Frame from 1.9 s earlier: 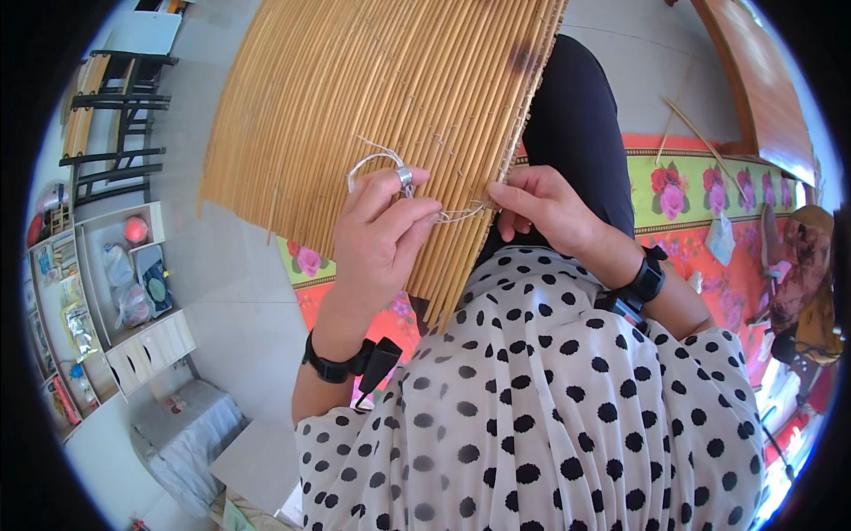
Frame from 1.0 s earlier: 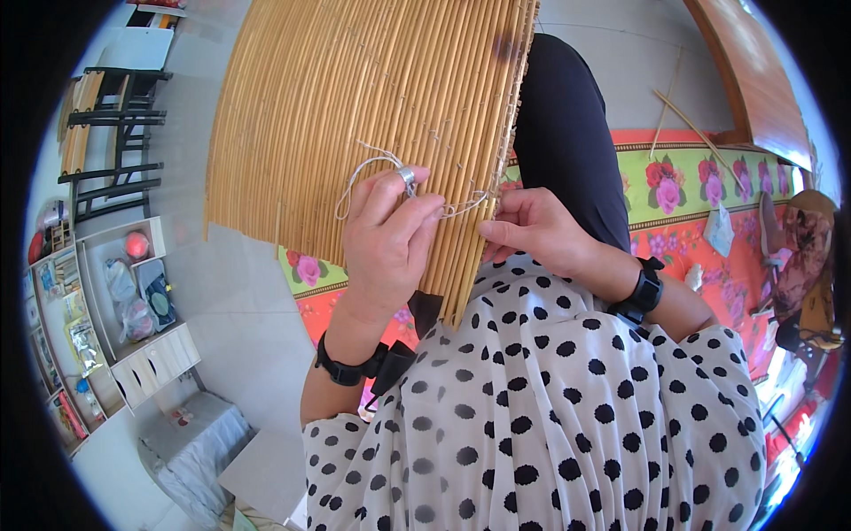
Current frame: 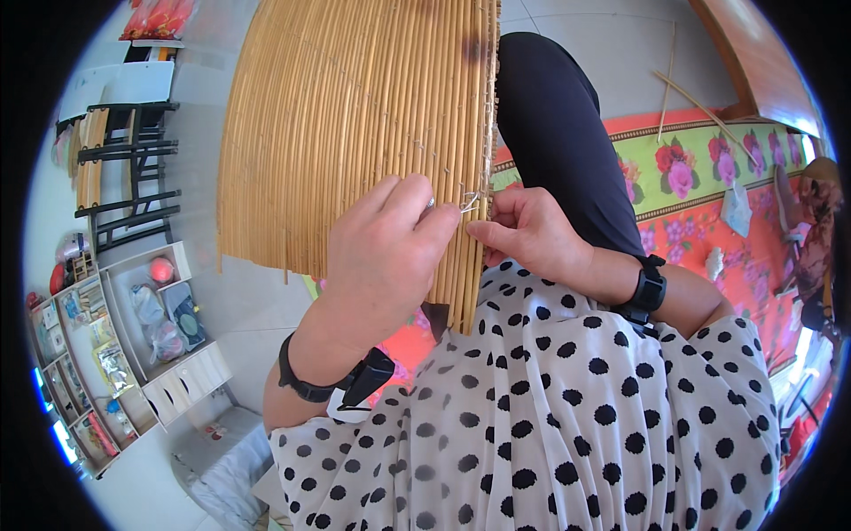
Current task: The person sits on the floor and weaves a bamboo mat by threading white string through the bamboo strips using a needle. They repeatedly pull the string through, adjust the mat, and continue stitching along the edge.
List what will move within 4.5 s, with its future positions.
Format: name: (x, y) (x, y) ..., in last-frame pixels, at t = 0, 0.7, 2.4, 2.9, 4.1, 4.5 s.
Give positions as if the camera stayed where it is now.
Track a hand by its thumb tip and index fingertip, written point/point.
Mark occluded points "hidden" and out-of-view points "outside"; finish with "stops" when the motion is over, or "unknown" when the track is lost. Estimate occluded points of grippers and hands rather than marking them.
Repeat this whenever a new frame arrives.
white string: (468, 203) (468, 202) hidden hidden (385, 210) (387, 211)
left hand: (431, 235)/(438, 220) (433, 233)/(428, 226) (461, 231)/(459, 226) (422, 228)/(426, 216) (477, 225)/(475, 216) (493, 235)/(495, 200)

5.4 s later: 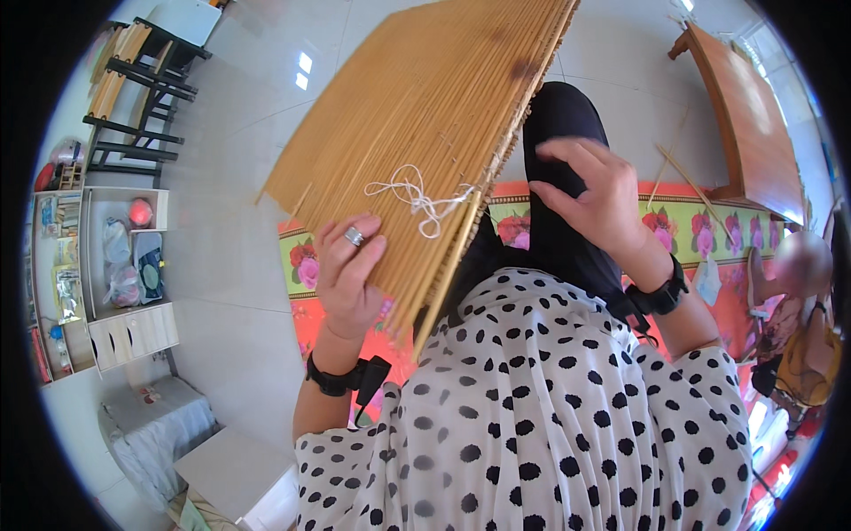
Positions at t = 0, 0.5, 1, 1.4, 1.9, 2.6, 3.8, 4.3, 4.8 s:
bamboo mat: (415, 139) (399, 131) (400, 116) (397, 121) (353, 105) (362, 41) (419, 122) (420, 130) (421, 130)
white string: (419, 199) (392, 182) (362, 155) (348, 163) (334, 88) (378, 40) (417, 258) (449, 227) (447, 234)
metal sewing needle: hidden (471, 223) (425, 221) (407, 232) (388, 155) hidden hidden hidden hidden
left hand: (382, 254)/(382, 241) (352, 237)/(341, 220) (307, 268)/(231, 267) (303, 236)/(303, 231) (371, 130)/(353, 118) (438, 223)/(415, 225) (393, 259)/(397, 246) (380, 261)/(399, 251) (368, 264)/(406, 246)
right hand: (528, 190)/(531, 166) (467, 194)/(446, 168) (442, 174)/(415, 149) (435, 189)/(396, 168) (391, 108)/(372, 83) (398, 5)/outside (449, 207)/(426, 195) (454, 220)/(434, 207) (458, 233)/(442, 224)

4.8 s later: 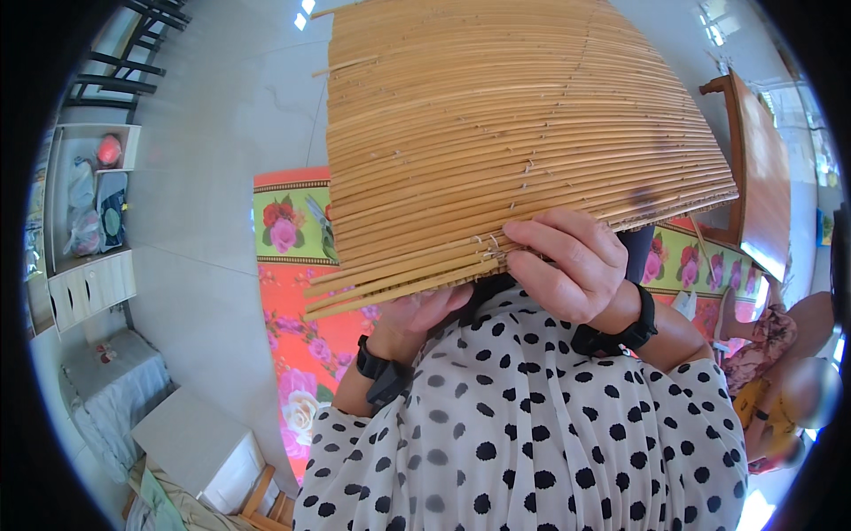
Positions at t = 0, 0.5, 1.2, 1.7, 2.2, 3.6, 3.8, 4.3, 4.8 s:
bamboo mat: (505, 126) (508, 125) (507, 125) (502, 128) (486, 105) (481, 39) (483, 42) (494, 85) (506, 104)
white string: (489, 246) (493, 243) (501, 243) (451, 264) (459, 197) (525, 78) (523, 81) (486, 157) (489, 181)
metal sewing needle: hidden hidden hidden hidden hidden (523, 85) (518, 86) (488, 131) hidden
left hand: (389, 265)/(437, 250) (414, 255)/(460, 227) (396, 232)/(444, 213) (395, 255)/(411, 240) (398, 265)/(410, 259) (509, 129)/(510, 73) (508, 132)/(508, 78) (483, 194)/(481, 152) (467, 233)/(470, 212)
right hand: (519, 260)/(512, 251) (511, 273)/(494, 254) (518, 262)/(516, 261) (524, 257)/(508, 234) (520, 143)/(527, 109) (555, 47)/(567, 19) (554, 51)/(566, 20) (520, 119)/(530, 88) (515, 209)/(510, 186)

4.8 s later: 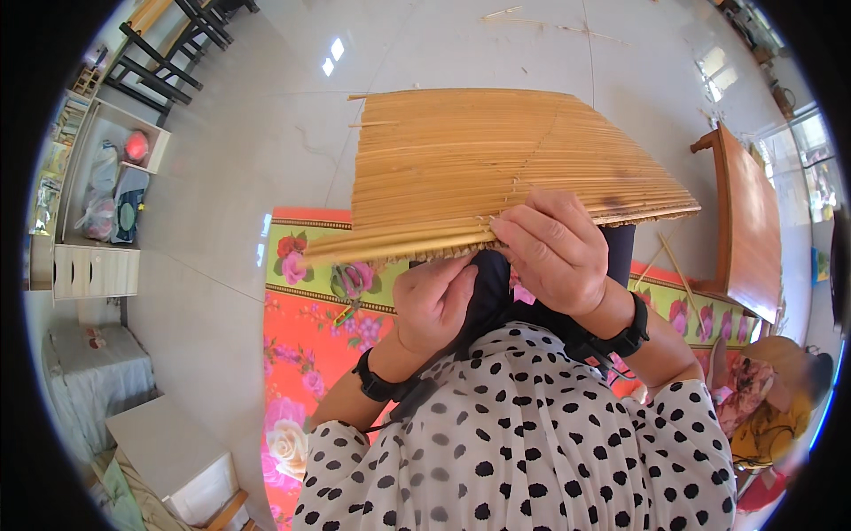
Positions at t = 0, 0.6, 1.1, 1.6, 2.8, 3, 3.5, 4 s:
bamboo mat: (503, 162) (500, 169) (503, 169) (505, 169) (502, 171) (502, 172) (503, 171) (516, 175)
white string: (487, 223) (484, 243) (481, 244) (479, 243) (474, 251) (473, 253) (467, 264) (466, 256)
left hand: (467, 265)/(471, 246) (465, 283)/(471, 270) (454, 283)/(466, 264) (459, 283)/(470, 263) (458, 285)/(458, 272) (457, 285)/(458, 273) (458, 283)/(465, 285) (308, 317)/(289, 290)
right hand: (506, 245)/(501, 222) (512, 272)/(499, 240) (515, 274)/(501, 239) (515, 275)/(500, 240) (502, 273)/(493, 250) (504, 277)/(491, 251) (506, 293)/(484, 262) (499, 279)/(483, 260)

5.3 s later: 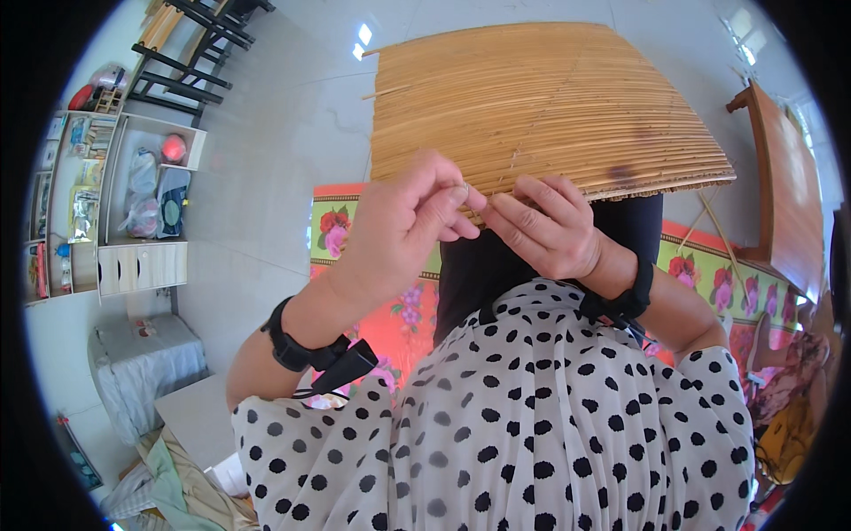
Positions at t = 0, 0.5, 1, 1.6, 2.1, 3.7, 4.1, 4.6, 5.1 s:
white string: hidden (464, 197) (438, 168) (416, 145) (421, 121) (416, 145) stops
metal sewing needle: hidden (443, 76) (454, 129) (461, 170) hidden (422, 175) stops
left hand: (456, 187)/(458, 197) (441, 96)/(442, 106) unknown
right hand: (511, 230)/(492, 210) (515, 231)/(494, 210) (515, 239)/(495, 221) (517, 243)/(496, 222) stops

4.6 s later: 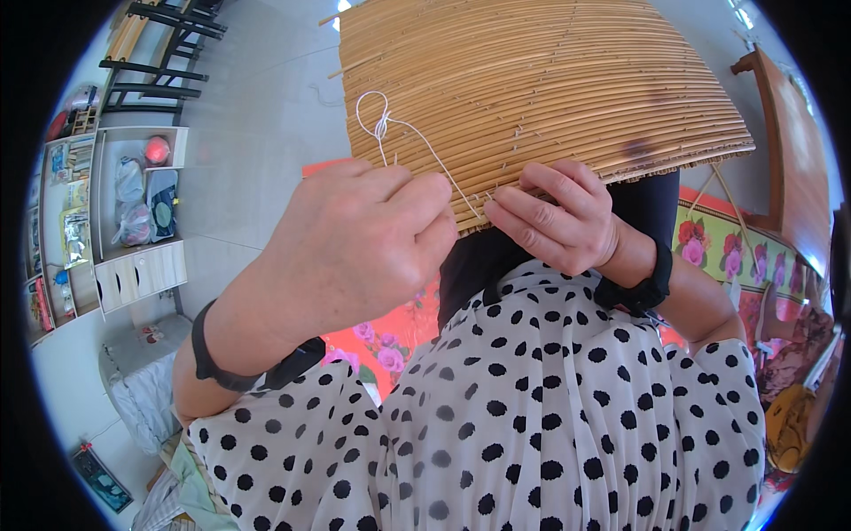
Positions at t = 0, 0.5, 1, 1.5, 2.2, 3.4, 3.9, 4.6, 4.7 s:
left hand: (420, 224)/(401, 235) (418, 228)/(399, 242) (438, 229)/(418, 238) (443, 231)/(437, 225) (415, 221)/(416, 214) (413, 235)/(416, 227) (425, 244)/(428, 234) (434, 243)/(438, 236) (436, 239)/(440, 232)

